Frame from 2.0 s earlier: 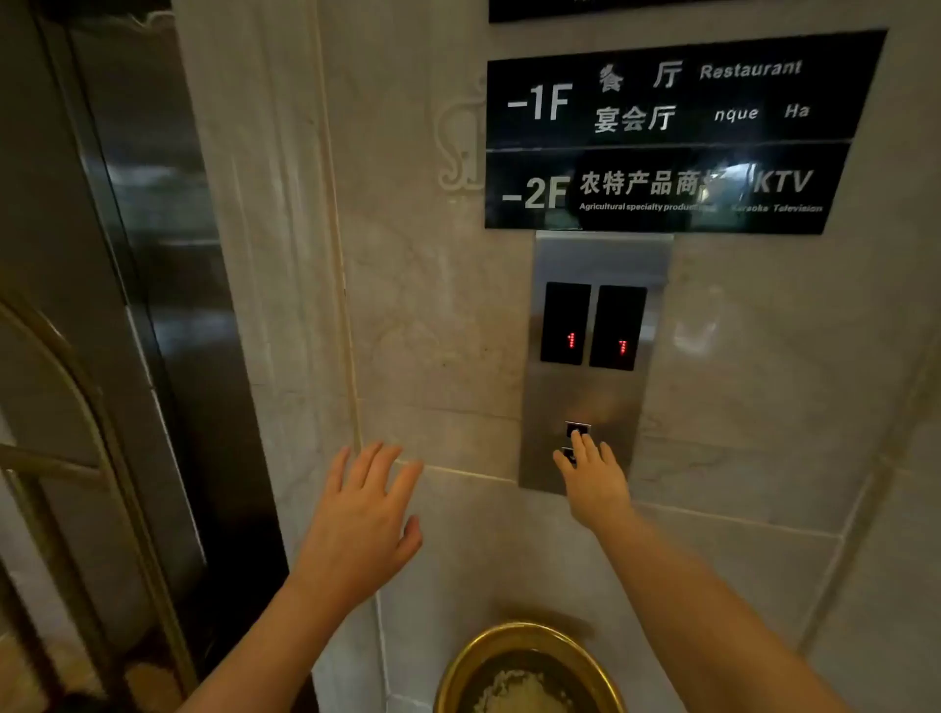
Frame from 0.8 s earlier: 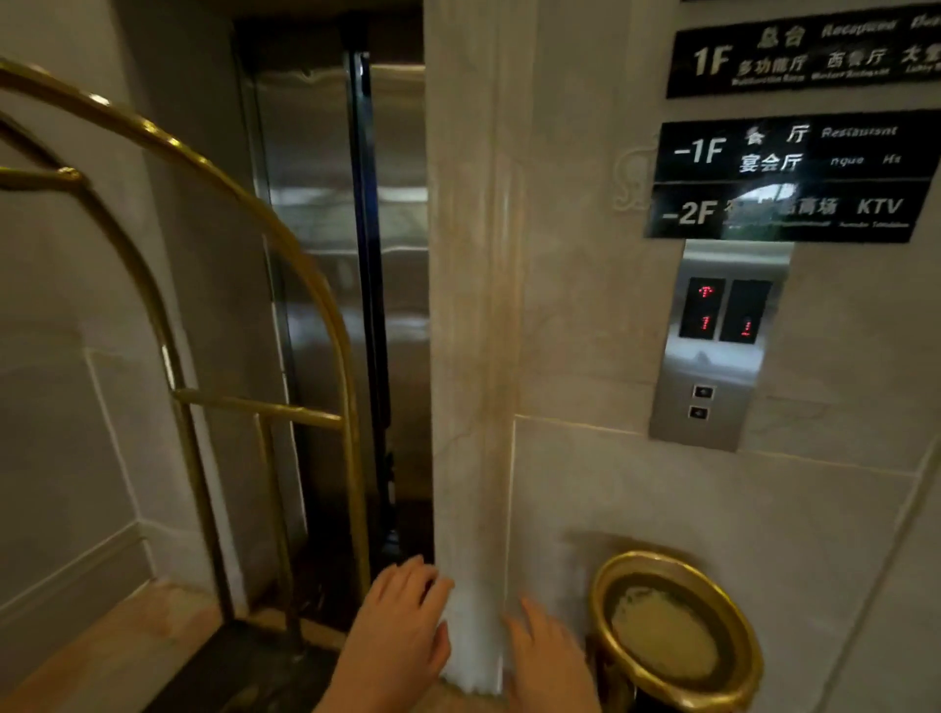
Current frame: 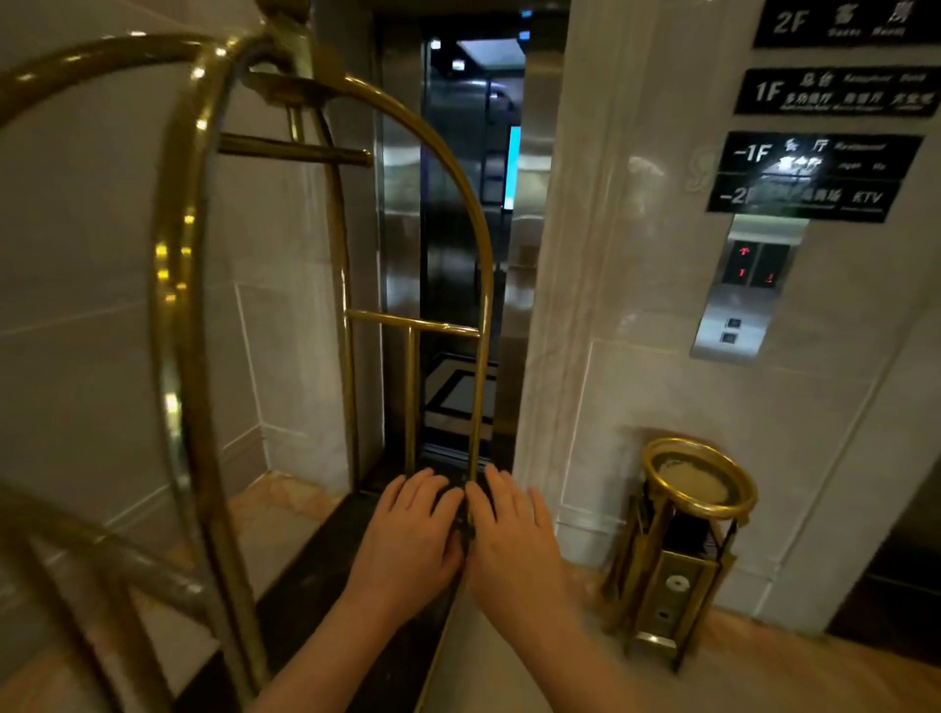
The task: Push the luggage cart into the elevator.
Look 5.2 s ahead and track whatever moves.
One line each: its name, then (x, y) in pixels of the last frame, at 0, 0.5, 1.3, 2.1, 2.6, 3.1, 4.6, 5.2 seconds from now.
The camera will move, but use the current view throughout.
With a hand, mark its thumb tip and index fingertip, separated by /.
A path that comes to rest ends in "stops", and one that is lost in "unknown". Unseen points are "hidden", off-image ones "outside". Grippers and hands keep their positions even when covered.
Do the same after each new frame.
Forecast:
brass luggage cart: (287, 419) (287, 419) (323, 440) (352, 426) (372, 395) (395, 378) (436, 344) (446, 334)
left hand: (454, 544)/(458, 500) (133, 635)/(165, 573) (53, 537)/(45, 516) (160, 471)/(163, 458) (223, 429)/(232, 415) (272, 393)/(280, 383) (351, 351)/(355, 342) (370, 337)/(375, 329)
right hand: (471, 558)/(477, 497) (143, 621)/(165, 559) (155, 576)/(170, 549) (258, 519)/(255, 500) (322, 461)/(322, 449) (358, 422)/(359, 408) (416, 352)/(420, 347) (426, 338)/(431, 334)

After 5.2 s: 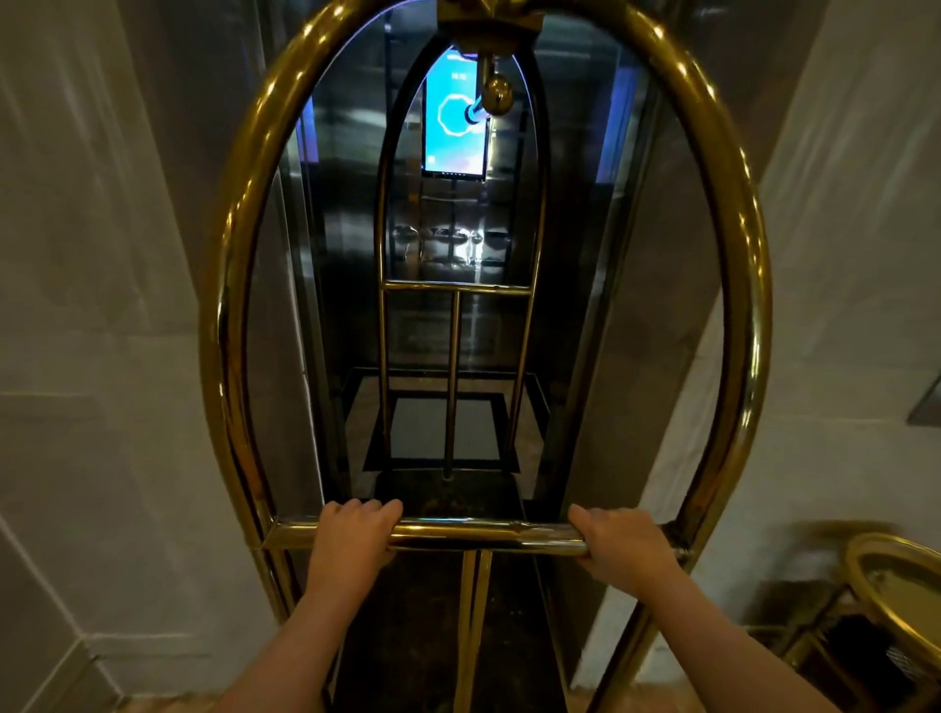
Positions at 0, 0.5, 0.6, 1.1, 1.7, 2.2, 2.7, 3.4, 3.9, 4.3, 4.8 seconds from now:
brass luggage cart: (465, 419) (455, 377) (455, 369) (460, 334) (454, 311) (453, 296) (458, 283) (456, 276) (449, 266) (444, 262) (450, 255)
left hand: (394, 550)/(402, 525) (397, 479)/(402, 458) (398, 468)/(403, 447) (402, 421)/(406, 405) (410, 381)/(415, 368) (412, 359)/(415, 348) (422, 337)/(424, 327) (426, 319)/(427, 311) (417, 305)/(418, 298) (414, 297)/(415, 290) (425, 290)/(426, 283)
right hand: (568, 544)/(570, 526) (542, 477)/(542, 461) (538, 466)/(537, 450) (527, 417)/(527, 404) (518, 380)/(517, 371) (512, 358)/(512, 349) (507, 338)/(508, 330) (506, 320)/(505, 312) (491, 307)/(492, 301) (485, 300)/(484, 294) (490, 291)/(491, 285)

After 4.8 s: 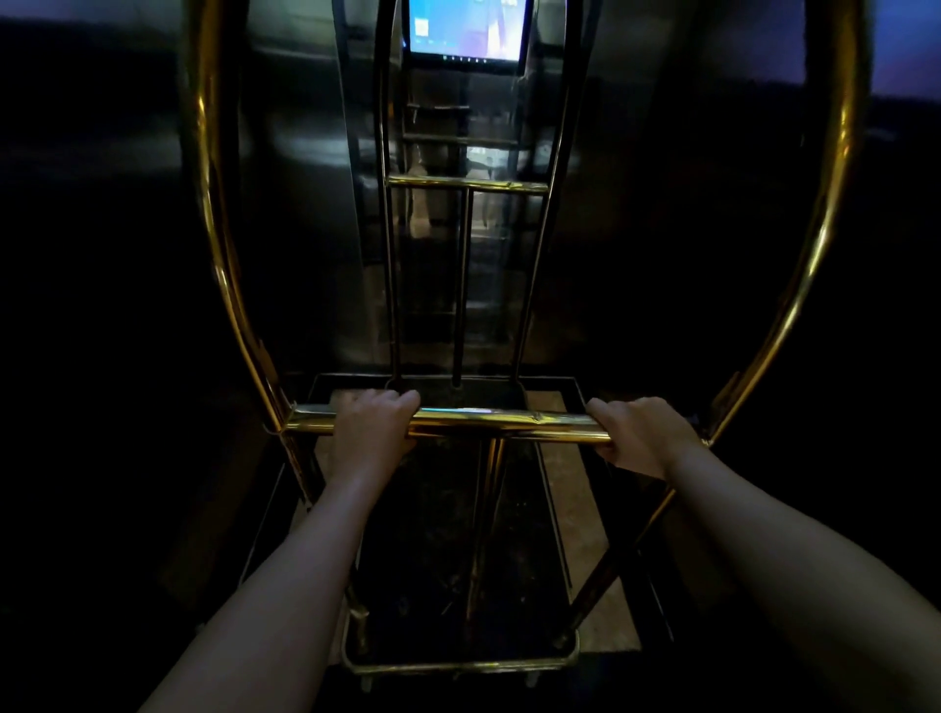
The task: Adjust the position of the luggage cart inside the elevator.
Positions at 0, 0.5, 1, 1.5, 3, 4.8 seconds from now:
brass luggage cart: (479, 323) (495, 292) (476, 287) (469, 288) (479, 268) (472, 287)
left hand: (410, 435)/(412, 417) (423, 408)/(429, 391) (378, 351)/(369, 331) (324, 300)/(312, 306) (312, 294)/(300, 301) (323, 318)/(299, 315)
right hand: (595, 435)/(594, 415) (603, 412)/(601, 389) (611, 410)/(604, 377) (601, 391)/(607, 373) (715, 309)/(718, 319) (719, 311)/(730, 318)

